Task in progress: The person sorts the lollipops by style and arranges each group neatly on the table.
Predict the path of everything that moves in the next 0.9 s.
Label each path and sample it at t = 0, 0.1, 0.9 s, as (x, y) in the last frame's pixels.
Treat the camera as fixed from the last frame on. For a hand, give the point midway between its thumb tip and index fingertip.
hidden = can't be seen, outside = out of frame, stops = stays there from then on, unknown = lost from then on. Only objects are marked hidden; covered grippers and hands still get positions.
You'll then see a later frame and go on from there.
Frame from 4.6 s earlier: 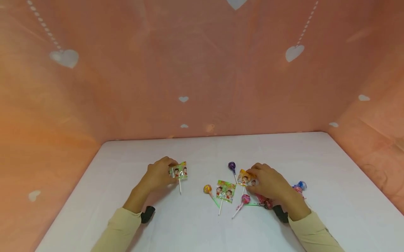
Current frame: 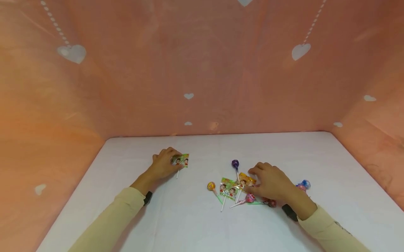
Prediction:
flat lollipop in orange wrapper: (246, 183) (247, 182) (249, 167)
right hand: (244, 182) (243, 183) (247, 169)

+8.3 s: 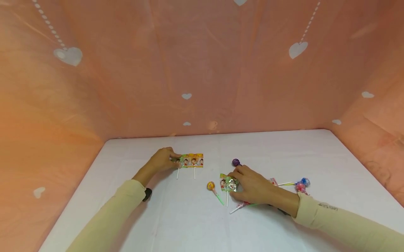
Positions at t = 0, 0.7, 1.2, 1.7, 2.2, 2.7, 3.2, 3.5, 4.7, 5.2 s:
flat lollipop in green wrapper: (229, 183) (229, 182) (230, 178) (230, 159) (220, 159) (214, 160) stops
right hand: (227, 186) (228, 184) (229, 180) (228, 161) (218, 161) (212, 162) stops

